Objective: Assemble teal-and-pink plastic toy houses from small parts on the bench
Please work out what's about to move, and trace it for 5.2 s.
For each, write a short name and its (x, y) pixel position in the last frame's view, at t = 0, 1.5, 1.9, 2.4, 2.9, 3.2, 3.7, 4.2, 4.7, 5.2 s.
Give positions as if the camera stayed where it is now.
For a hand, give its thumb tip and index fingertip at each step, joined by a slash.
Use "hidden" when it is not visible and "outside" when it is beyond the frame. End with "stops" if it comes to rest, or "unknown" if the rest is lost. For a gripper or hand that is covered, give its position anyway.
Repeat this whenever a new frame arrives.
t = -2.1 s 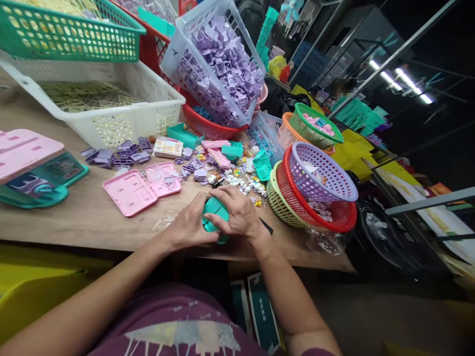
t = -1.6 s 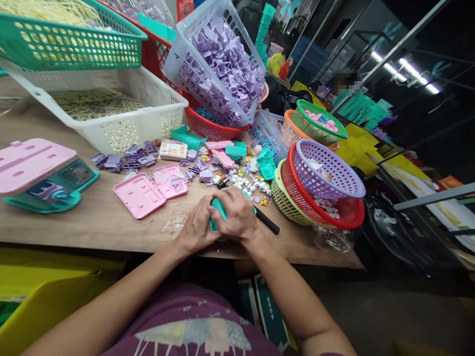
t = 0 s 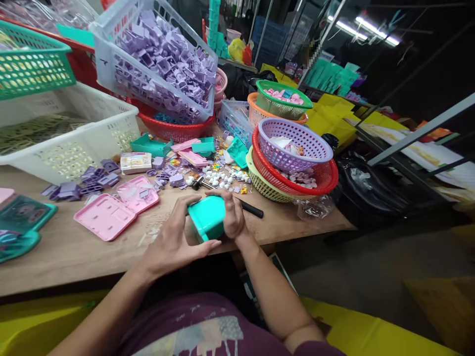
teal toy house body: (207, 218) (207, 216) (208, 216) (205, 222) (201, 214) (198, 213) (197, 212) (200, 209) stops
left hand: (216, 238)/(204, 198) (211, 223)/(197, 193) (214, 222)/(212, 204) (192, 208)/(195, 187) (165, 198)/(192, 195) (167, 207)/(182, 196) (191, 226)/(189, 200) (186, 201)/(181, 216) (200, 227)/(196, 220) (204, 228)/(190, 228)
right hand: (225, 193)/(203, 192) (237, 197)/(213, 190) (193, 214)/(199, 198) (242, 197)/(218, 189) (233, 196)/(210, 195) (226, 201)/(208, 198) (235, 186)/(229, 180) (239, 185)/(237, 183) (201, 213)/(201, 217) (204, 217)/(205, 222)

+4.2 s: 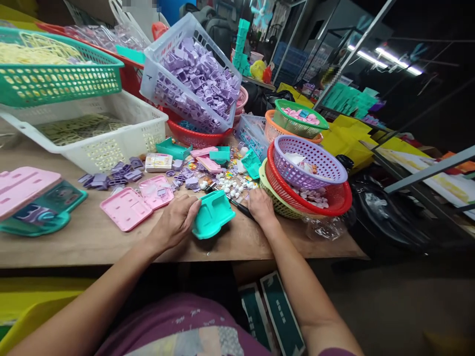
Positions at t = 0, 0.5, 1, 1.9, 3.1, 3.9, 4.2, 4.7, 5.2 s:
teal toy house body: (212, 214) (209, 213) (212, 213) (210, 212) (215, 211) (172, 215) (174, 209) (174, 206) (172, 205)
small purple plastic clip: hidden (214, 215) (215, 221) (213, 214) (217, 223) (172, 218) (175, 213) (170, 211) (168, 210)
left hand: (201, 204)/(193, 218) (210, 232)/(206, 224) (214, 233)/(200, 231) (213, 233)/(204, 231) (216, 237)/(208, 232) (175, 232)/(175, 230) (179, 227)/(179, 226) (176, 224)/(176, 226) (174, 223)/(173, 225)
right hand: (250, 195)/(247, 193) (213, 218)/(212, 222) (215, 222)/(215, 227) (217, 212)/(212, 206) (217, 224)/(218, 231) (192, 188)/(190, 181) (190, 187)/(194, 182) (192, 182)/(200, 177) (194, 180)/(195, 177)

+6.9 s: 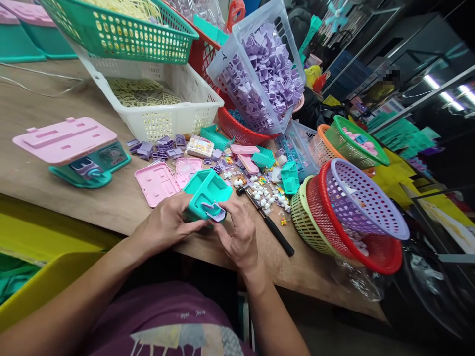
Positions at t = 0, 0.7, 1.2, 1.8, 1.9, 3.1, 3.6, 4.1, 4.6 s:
teal toy house body: (207, 194) (205, 203) (209, 207) (212, 201) (213, 201) (215, 209) (210, 214) (215, 213) (216, 211)
purple toy door piece: (214, 211) (212, 228) (216, 231) (219, 221) (220, 221) (220, 237) (209, 239) (212, 237) (209, 235)
left hand: (207, 221)/(204, 215) (206, 228)/(201, 233) (203, 233)/(209, 233) (205, 228)/(217, 221) (209, 226)/(219, 222) (217, 234)/(207, 240) (210, 252)/(208, 240) (209, 246)/(203, 233) (206, 240)/(203, 233)
right hand: (214, 220)/(217, 204) (214, 235)/(211, 220) (215, 237)/(220, 222) (219, 230)/(225, 218) (220, 230)/(225, 219) (219, 242)/(224, 234) (207, 243)/(214, 237) (212, 238)/(214, 222) (209, 239)/(215, 221)

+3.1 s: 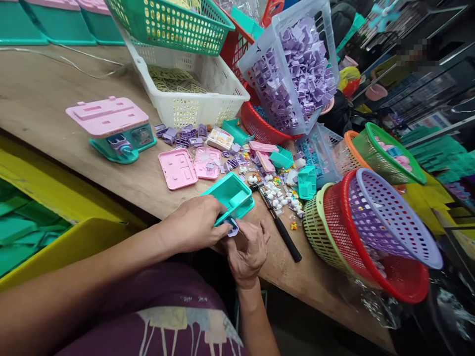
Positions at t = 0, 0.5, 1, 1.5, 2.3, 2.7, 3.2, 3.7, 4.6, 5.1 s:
teal toy house body: (229, 199) (224, 203) (228, 204) (228, 202) (230, 199) (225, 214) (223, 224) (219, 210) (218, 197) (234, 207)
purple toy door piece: (232, 227) (220, 227) (223, 226) (218, 224) (218, 218) (215, 236) (211, 232) (208, 228) (220, 227) (227, 226)
left hand: (229, 224)/(218, 228) (219, 239)/(219, 228) (218, 235)/(214, 222) (217, 228)/(214, 221) (216, 224)/(210, 215) (212, 241)/(224, 186) (211, 245)/(227, 206) (209, 234)/(213, 198) (214, 201)/(213, 166) (232, 214)/(240, 185)
right hand: (229, 232)/(235, 225) (218, 231)/(225, 227) (223, 227)/(227, 212) (220, 227)/(228, 211) (220, 225)/(227, 212) (219, 239)/(222, 222) (220, 249)/(223, 233) (209, 234)/(221, 223) (214, 193)/(231, 199) (233, 215)/(237, 196)

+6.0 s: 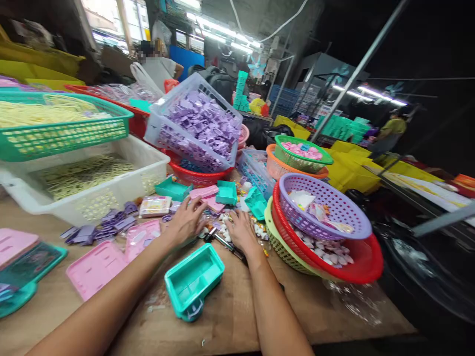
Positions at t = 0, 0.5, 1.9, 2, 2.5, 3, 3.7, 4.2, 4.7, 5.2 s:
teal toy house body: (194, 280) (194, 280) (194, 280) (194, 280) (194, 280) (194, 280) (194, 280) (205, 274) (201, 264) (201, 260)
purple toy door piece: (194, 309) (194, 309) (194, 309) (194, 309) (194, 309) (194, 309) (194, 309) (203, 301) (197, 271) (198, 270)
small pink rectangular panel: (214, 205) (220, 204) (240, 194) stops
small white toy ornament: hidden hidden hidden hidden hidden hidden (230, 207) (231, 239) (232, 280) (203, 278)
left hand: (208, 220)/(210, 205) (224, 229)/(228, 222) (219, 213)/(219, 206) (213, 212)/(212, 208) (214, 216)/(214, 216) (211, 216)/(214, 215) (228, 215)/(232, 201) (200, 318)/(195, 303) (197, 285)/(192, 279) (198, 280)/(190, 275)
right hand: (228, 220)/(230, 211) (227, 223)/(225, 216) (233, 219)/(231, 220) (243, 215)/(239, 219) (242, 218)/(236, 215) (232, 216)/(227, 214) (229, 209)/(229, 205) (235, 296)/(232, 291) (233, 280)/(229, 283) (211, 281)/(206, 283)

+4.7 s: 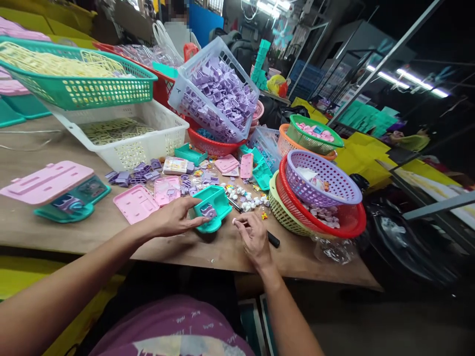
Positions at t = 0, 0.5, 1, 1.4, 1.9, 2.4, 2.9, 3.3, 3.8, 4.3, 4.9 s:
teal toy house body: (212, 208) (212, 207) (211, 206) (212, 206) (209, 203) (210, 204) (211, 204) (214, 211) (215, 212) (223, 213) (214, 226)
purple toy door piece: (209, 212) (209, 212) (209, 212) (211, 211) (207, 207) (207, 207) (209, 209) (214, 223) (211, 227) (225, 229) (208, 224)
small white toy ornament: (235, 222) (214, 215) (214, 215) (219, 213) (213, 211) (213, 211) (212, 213) hidden hidden hidden hidden
left hand: (210, 217)/(205, 217) (209, 218)/(203, 216) (211, 217)/(203, 217) (211, 215)/(204, 214) (208, 210)/(202, 213) (209, 211)/(201, 213) (208, 215)/(202, 216) (219, 230)/(208, 226) (216, 233)/(210, 223) (232, 209)/(224, 205) (229, 208)/(225, 214)
right hand: (236, 221)/(233, 224) (220, 217)/(216, 219) (218, 218)/(214, 218) (221, 215)/(217, 216) (217, 212)/(213, 213) (216, 214)/(214, 213) (215, 213)/(210, 212) (223, 232)/(217, 230) (229, 222)/(223, 221) (252, 208)/(252, 202) (236, 221)/(229, 216)

